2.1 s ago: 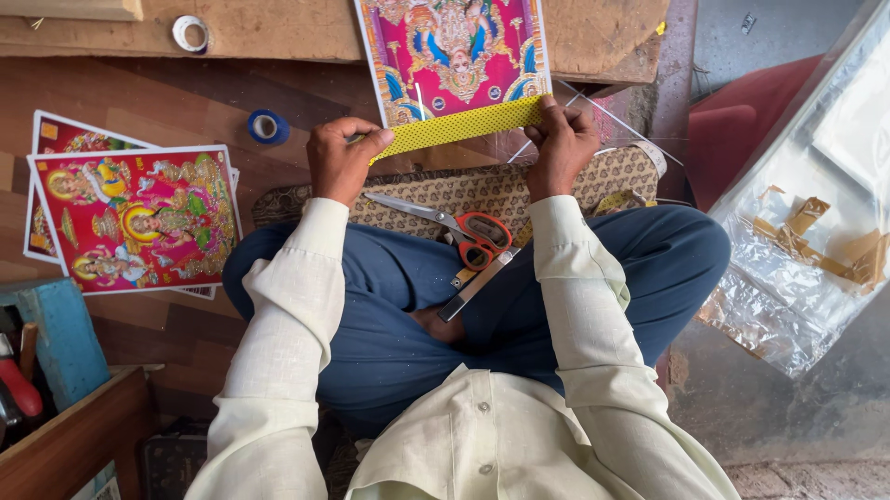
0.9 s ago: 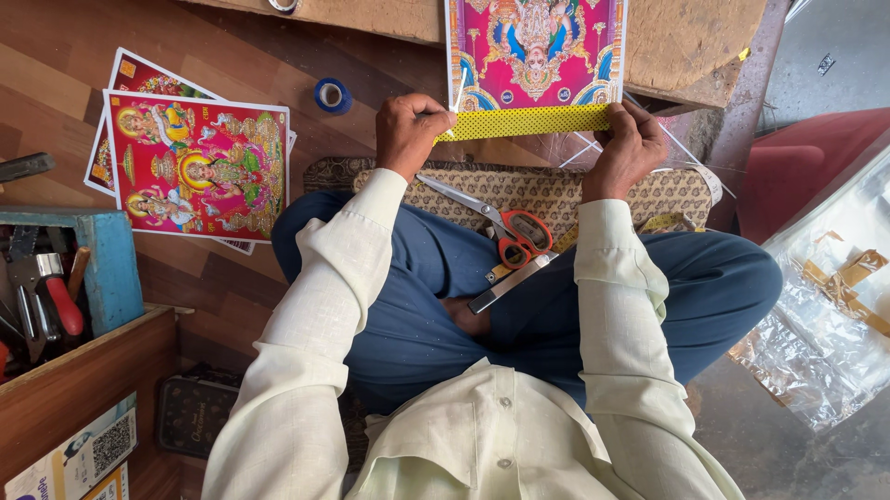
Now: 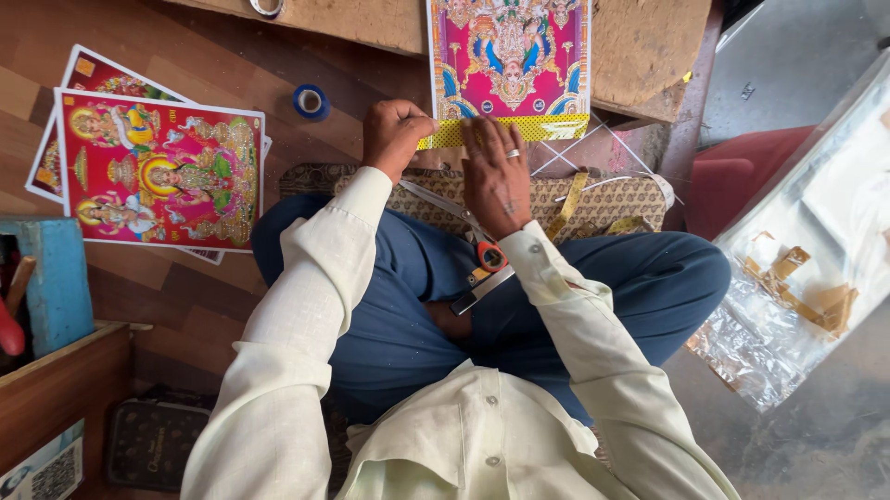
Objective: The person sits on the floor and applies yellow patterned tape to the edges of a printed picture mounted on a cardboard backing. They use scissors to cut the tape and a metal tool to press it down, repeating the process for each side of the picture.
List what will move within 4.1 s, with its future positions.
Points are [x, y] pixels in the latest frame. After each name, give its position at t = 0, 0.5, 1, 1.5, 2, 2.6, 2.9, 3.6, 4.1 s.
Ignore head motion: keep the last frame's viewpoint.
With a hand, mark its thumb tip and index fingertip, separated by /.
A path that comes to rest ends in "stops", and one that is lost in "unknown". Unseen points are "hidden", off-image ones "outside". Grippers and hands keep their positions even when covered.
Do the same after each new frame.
deity picture on cardboard backing: [509, 58] [509, 58] [509, 58] [509, 58] [509, 58] [509, 58] [509, 58] [509, 58] [510, 37]
orange-handled scissors: [476, 242] [476, 242] [470, 230] [446, 239] [439, 204] [441, 201] [444, 206] [498, 219] [498, 219]
left hand: [434, 122]/[431, 129] [436, 114]/[435, 119] [436, 109]/[425, 63] [430, 111]/[443, 83] [430, 113]/[442, 81] [426, 113]/[440, 82] [429, 110]/[442, 80] [427, 114]/[438, 83] [407, 117]/[430, 85]
right hand: [468, 161]/[467, 120] [551, 162]/[576, 133] [484, 251]/[493, 214] [457, 244]/[438, 237] [445, 214]/[431, 200] [437, 216]/[430, 201] [445, 224]/[433, 206] [529, 132]/[519, 128] [517, 102]/[517, 95]

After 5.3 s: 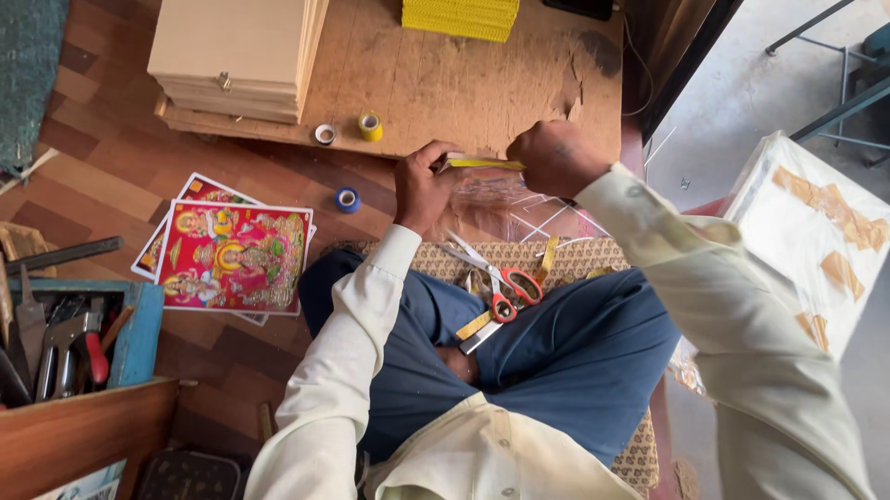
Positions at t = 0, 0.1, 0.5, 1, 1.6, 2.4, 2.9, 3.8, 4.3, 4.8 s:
yellow dotted tape strip: [484, 164] [477, 173] [502, 173] [503, 170] [502, 166] [483, 159] [495, 161] [510, 159] [512, 153] [514, 147]
flat metal tool: [481, 335] [481, 335] [481, 335] [481, 335] [481, 335] [481, 335] [481, 335] [481, 335] [481, 335] [468, 351]
left hand: [466, 167]/[459, 151] [458, 175]/[456, 159] [446, 171]/[447, 165] [444, 158]/[445, 166] [448, 155]/[447, 164] [456, 149]/[449, 164] [457, 151]/[450, 166] [451, 147]/[448, 159] unknown
right hand: [535, 167]/[525, 162] [524, 173]/[513, 168] [556, 186]/[560, 156] [559, 168]/[559, 172] [531, 174]/[555, 128] [498, 158]/[504, 152] [530, 163]/[533, 153] [523, 185]/[506, 164] [552, 197]/[547, 186] [476, 360]/[471, 341]

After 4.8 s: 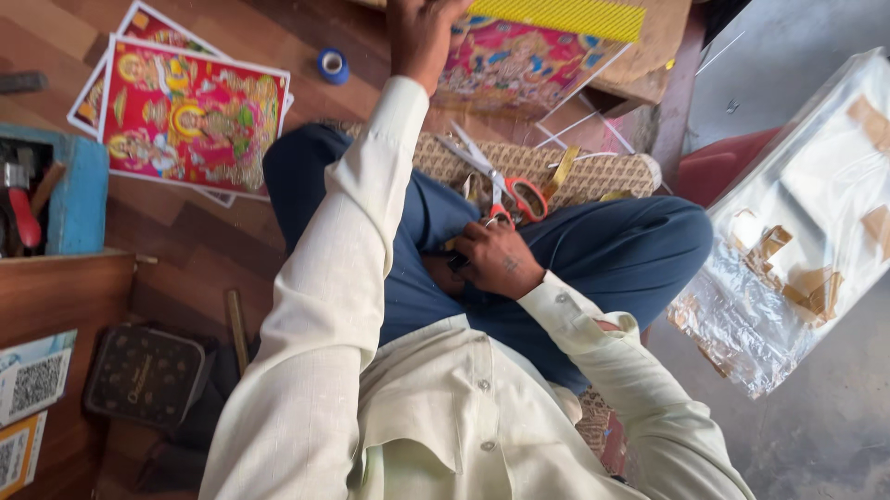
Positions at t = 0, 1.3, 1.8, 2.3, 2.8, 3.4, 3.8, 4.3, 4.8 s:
deity picture on cardboard backing: [528, 58] [520, 73] [519, 74] [517, 73] [519, 75] [521, 75] [515, 77] [523, 75] [522, 73]
yellow dotted tape strip: [553, 12] [539, 37] [538, 36] [537, 37] [538, 35] [540, 40] [539, 47] [540, 39] [504, 30]
flat metal tool: [458, 260] [592, 107] [589, 108] [584, 94] [564, 104] [544, 110] [554, 87] [496, 205] [495, 230]
left hand: outside [467, 12]/[462, 32] [467, 11]/[464, 30] [468, 11]/[462, 32] [472, 13]/[464, 36] [472, 14]/[463, 42] [471, 22]/[466, 46] [472, 17]/[471, 34] [474, 17]/[469, 37]
right hand: [464, 270]/[461, 250] [596, 122]/[602, 105] [590, 122]/[596, 107] [583, 105]/[589, 90] [577, 117]/[580, 103] [546, 126]/[554, 113] [562, 96]/[572, 77] [479, 235]/[473, 224] [521, 37]/[533, 14]

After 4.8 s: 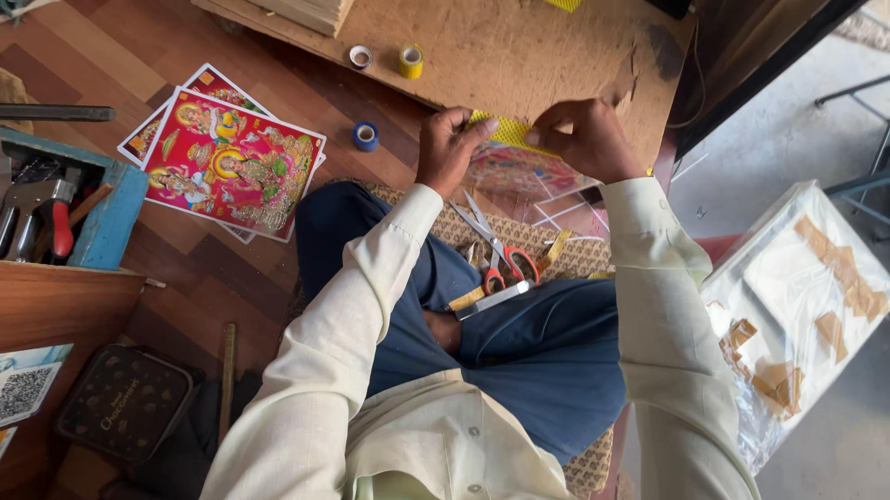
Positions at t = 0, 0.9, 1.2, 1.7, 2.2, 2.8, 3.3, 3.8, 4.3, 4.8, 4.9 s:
deity picture on cardboard backing: [528, 167] [526, 166] [517, 163] [515, 165] [526, 178] [553, 168] [543, 171] [545, 169] [536, 169] [528, 162] [523, 158]
yellow dotted tape strip: [517, 132] [521, 134] [524, 128] [523, 123] [605, 146] [573, 137] [573, 145] [557, 142] [546, 134] [539, 127] [539, 129]
left hand: [494, 119]/[487, 134] [494, 109]/[489, 120] [497, 105]/[490, 119] [488, 101]/[478, 112] [500, 123]/[503, 108] [577, 138]/[568, 89] [574, 130]/[550, 123] [574, 129]/[551, 106] [548, 135]/[535, 124] [510, 122]/[521, 117] [496, 124]/[496, 113]
right hand: [531, 139]/[541, 123] [532, 128]/[543, 131] [535, 130]/[538, 119] [525, 131]/[518, 125] [519, 133]/[515, 130] [611, 148]/[601, 151] [610, 146]/[606, 149] [616, 141]/[625, 137] [570, 152]/[565, 136] [577, 150]/[580, 137] [594, 153]/[595, 143]

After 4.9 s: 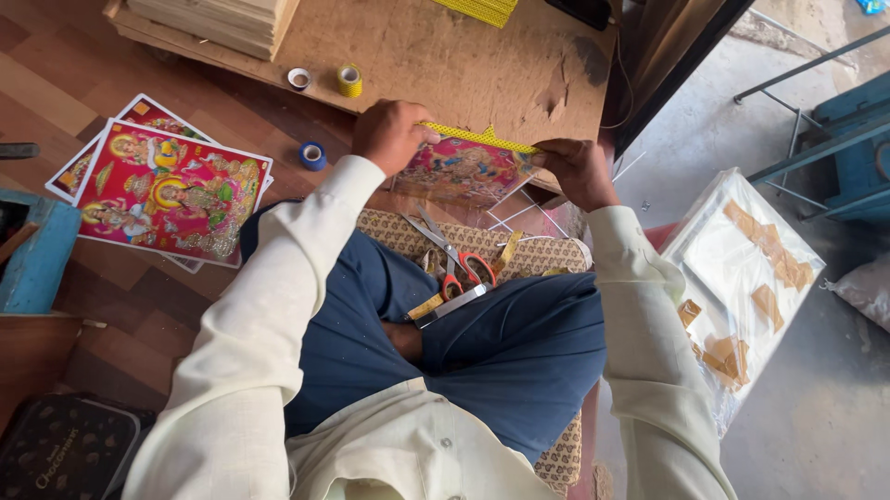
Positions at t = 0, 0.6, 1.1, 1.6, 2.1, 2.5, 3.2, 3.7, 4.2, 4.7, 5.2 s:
deity picture on cardboard backing: [467, 167] [480, 170] [472, 179] [460, 176] [459, 169] [461, 171] [460, 171] [459, 173] [482, 177] [484, 181] [484, 162]
yellow dotted tape strip: [480, 137] [490, 141] [484, 138] [480, 134] [473, 133] [482, 139] [482, 140] [476, 142] [497, 147] [489, 159] [414, 213]
left hand: [438, 135]/[437, 125] [433, 118]/[416, 99] [473, 140]/[476, 140] [473, 141]/[484, 125] [474, 139]/[481, 125] [479, 122]/[479, 113] [490, 127]/[477, 125] [482, 94]/[477, 98] [472, 139]/[477, 140] [474, 165]/[461, 162] [402, 240]/[413, 211]
right hand: [533, 157]/[533, 147] [558, 153]/[544, 146] [489, 158]/[493, 139] [471, 174]/[486, 133] [469, 167]/[481, 128] [486, 159]/[498, 135] [487, 152]/[494, 128] [488, 153]/[487, 136] [517, 162]/[518, 156] [556, 196]/[499, 208] [498, 240]/[491, 209]

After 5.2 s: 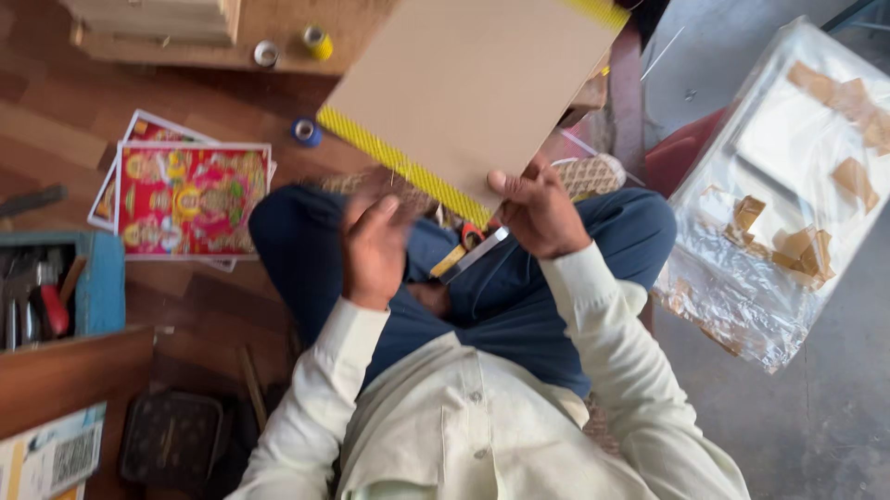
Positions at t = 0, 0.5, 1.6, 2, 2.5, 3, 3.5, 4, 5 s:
deity picture on cardboard backing: [466, 90] [370, 115] [350, 74] [353, 11] [357, 29] [356, 25] outside stops
yellow dotted tape strip: [403, 167] [361, 193] [356, 161] [364, 135] [365, 131] [364, 140] [363, 154] [365, 166] [359, 173]
orange-handled scissors: [467, 233] [467, 233] [463, 206] [467, 207] [431, 215] [466, 210] [500, 213] [504, 203] [503, 192]
left hand: [393, 199]/[401, 165] [405, 182]/[414, 163] [398, 145]/[408, 120] [408, 113]/[414, 89] [414, 110]/[420, 90] [412, 123]/[417, 93] [399, 142]/[417, 117] [400, 156]/[420, 131] [401, 175]/[413, 153]
right hand: [498, 176]/[488, 142] [488, 191]/[490, 179] [487, 209]/[461, 215] [491, 232]/[463, 202] [468, 246]/[451, 196] [447, 244]/[457, 196] [430, 245]/[450, 186] [423, 237]/[448, 182] [423, 216]/[443, 162]

